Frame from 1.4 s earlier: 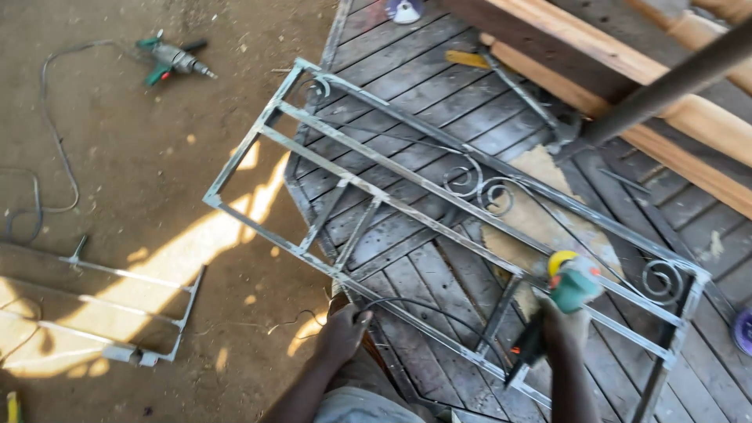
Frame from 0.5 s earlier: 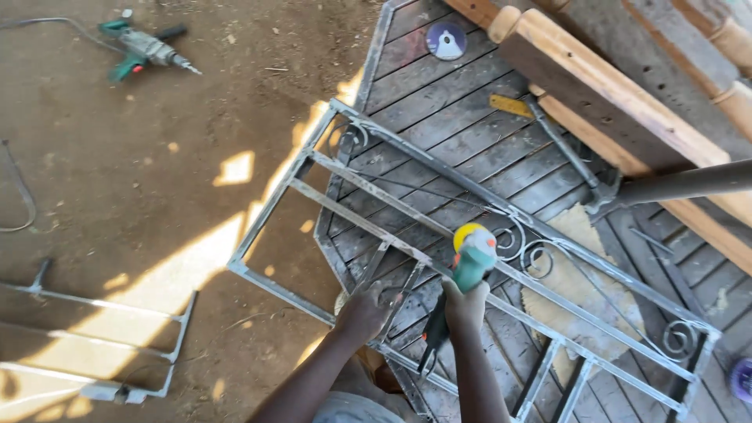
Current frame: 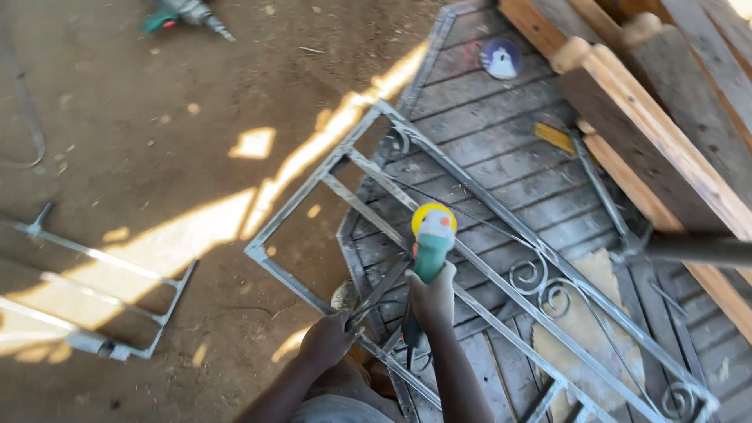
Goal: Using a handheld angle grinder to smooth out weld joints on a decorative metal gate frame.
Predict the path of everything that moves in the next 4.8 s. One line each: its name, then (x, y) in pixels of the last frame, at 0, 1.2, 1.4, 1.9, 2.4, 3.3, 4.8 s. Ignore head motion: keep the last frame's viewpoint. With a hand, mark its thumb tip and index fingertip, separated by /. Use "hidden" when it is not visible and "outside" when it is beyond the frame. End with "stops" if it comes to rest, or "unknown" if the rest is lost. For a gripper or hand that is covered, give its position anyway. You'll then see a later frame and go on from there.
green angle grinder with yellow disc: (429, 256) (437, 285) (374, 221) (344, 199) (353, 135) (402, 283) (400, 334)
black power cord: (378, 304) (362, 314) (328, 264) (317, 233) (316, 195) (319, 300) (381, 388)
left hand: (362, 326)/(352, 321) (334, 324)/(325, 338) (321, 283)/(316, 277) (310, 229)/(314, 234) (300, 195)/(309, 213) (299, 268)/(293, 275) (358, 398)/(359, 390)
right hand: (409, 273)/(433, 271) (410, 298)/(439, 298) (351, 241)/(380, 234) (321, 216)/(348, 209) (332, 143)/(355, 147) (373, 297)/(399, 296) (405, 371)/(409, 330)

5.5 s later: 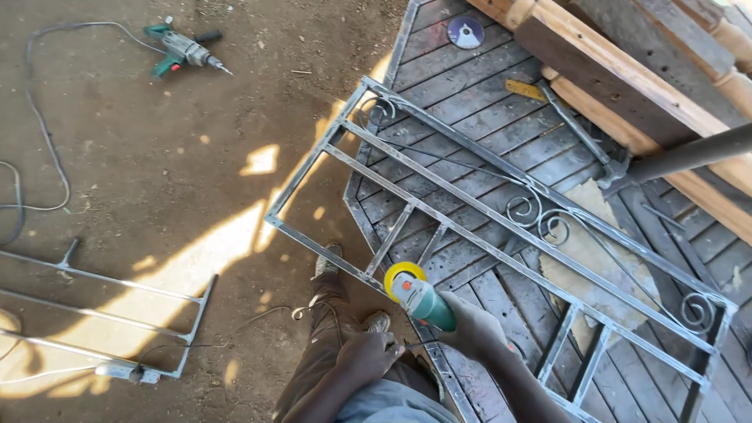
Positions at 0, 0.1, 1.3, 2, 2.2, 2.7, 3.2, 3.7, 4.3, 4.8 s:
green angle grinder with yellow disc: (428, 305) (453, 285) (570, 316) (609, 337) (604, 345) (640, 345) (613, 386) (648, 404) (668, 389) (722, 407)
black power cord: (421, 343) (450, 371) (477, 369) outside outside outside outside outside outside outside
left hand: (402, 346)/(396, 348) (415, 378)/(405, 383) (427, 363)/(412, 366) (503, 422)/(492, 419) outside outside outside outside outside outside
right hand: (437, 338)/(436, 292) (460, 318)/(460, 282) (547, 327)/(568, 326) (597, 368)/(616, 338) (609, 385)/(617, 346) (642, 388)/(647, 349) (633, 419)/(632, 388) outside/(666, 409) outside/(681, 399) outside

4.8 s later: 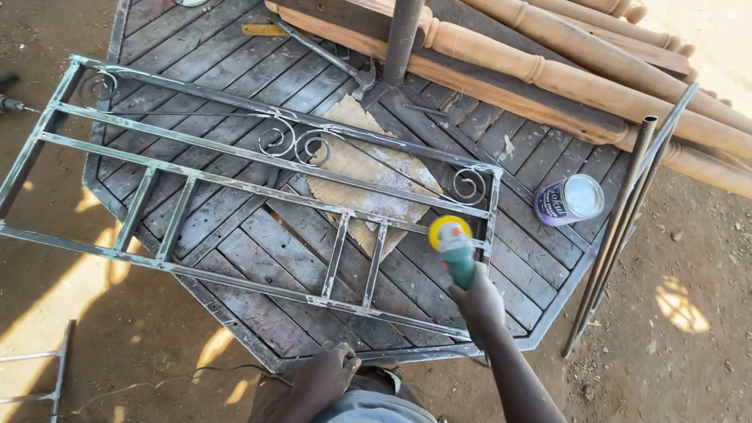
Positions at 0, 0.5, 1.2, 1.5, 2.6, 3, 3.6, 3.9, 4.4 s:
green angle grinder with yellow disc: (457, 255) (501, 341) (506, 335) (541, 307) (448, 289) (366, 280) (350, 252) (343, 238) (378, 253)
decorative metal gate frame with scrolls: (268, 190) (268, 190) (268, 190) (266, 197) (268, 142) (261, 124) stops
black power cord: (394, 357) (431, 419) (464, 415) (497, 381) (445, 384) (343, 381) outside outside outside
left hand: (359, 359)/(351, 361) (388, 389)/(377, 389) (419, 405)/(403, 409) (449, 320)/(453, 348) (274, 292)/(269, 299) outside outside outside outside
right hand: (452, 286)/(469, 275) (501, 376)/(512, 354) (520, 374)/(522, 340) (545, 335)/(548, 315) (443, 301)/(438, 304) (376, 291)/(367, 285) unknown

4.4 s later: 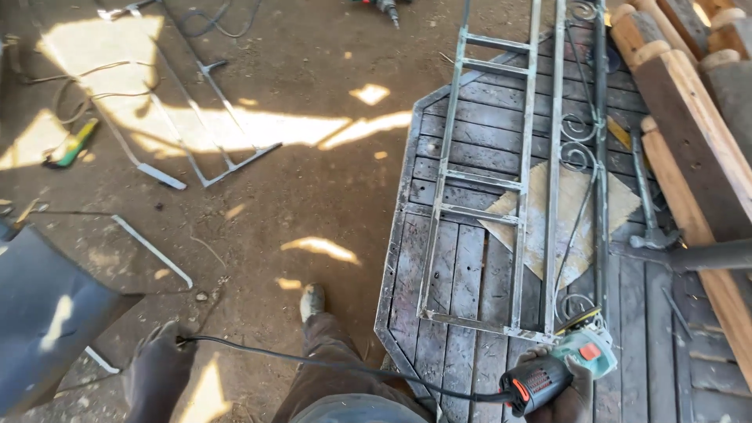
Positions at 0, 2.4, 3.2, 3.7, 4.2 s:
green angle grinder with yellow disc: (564, 364) hidden hidden (442, 298) (445, 321)
black power cord: (317, 363) hidden (174, 145) (273, 221) (324, 302)
white power strip: (161, 176) hidden (108, 40) (207, 118) (207, 118)

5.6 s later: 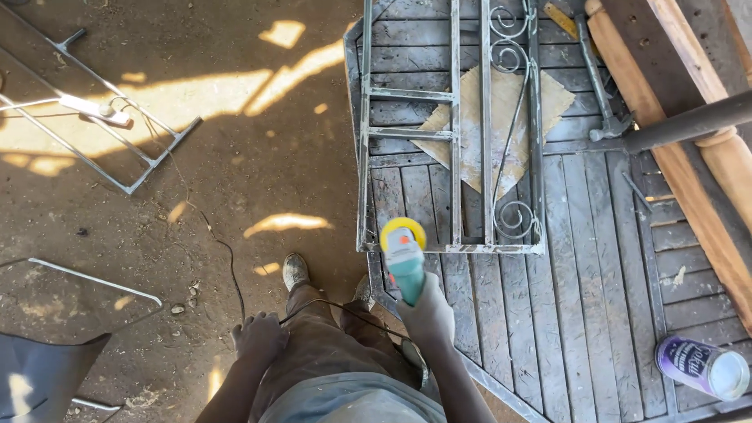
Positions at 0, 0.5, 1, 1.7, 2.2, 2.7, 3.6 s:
green angle grinder with yellow disc: (408, 270) (395, 274) (396, 273) (478, 291) (468, 298) (472, 297) (490, 280)
black power cord: (320, 302) (322, 296) (324, 302) (348, 300) (344, 309) (349, 299) (357, 298)
left hand: (282, 328)/(276, 329) (295, 322)/(286, 324) (289, 323)/(283, 325) (318, 312)/(308, 312) (316, 322)/(308, 323) (322, 313)/(312, 316) (330, 306)/(320, 306)
right hand: (403, 304)/(419, 288) (391, 305)/(411, 290) (393, 305)/(413, 290) (470, 318)/(485, 309) (462, 328)/(473, 315) (462, 321)/(477, 313) (474, 305)/(493, 299)

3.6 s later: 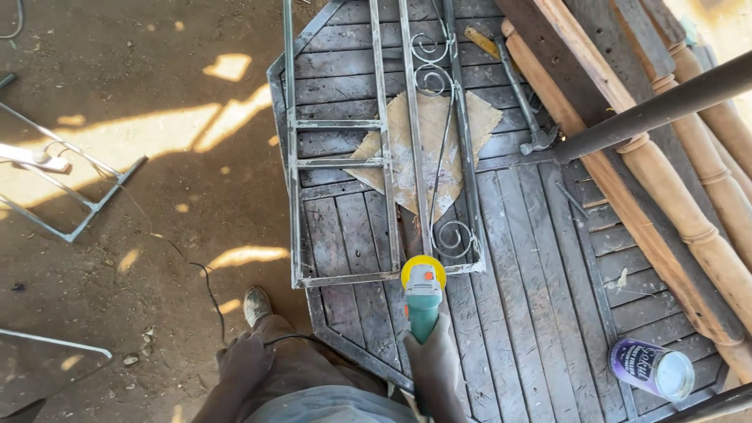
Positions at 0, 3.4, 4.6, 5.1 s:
green angle grinder with yellow disc: (423, 308) (456, 306) (468, 301) (468, 298)
right hand: (408, 336)/(428, 327) (441, 319)/(449, 320) (450, 311)/(458, 316) (450, 302)/(463, 312)

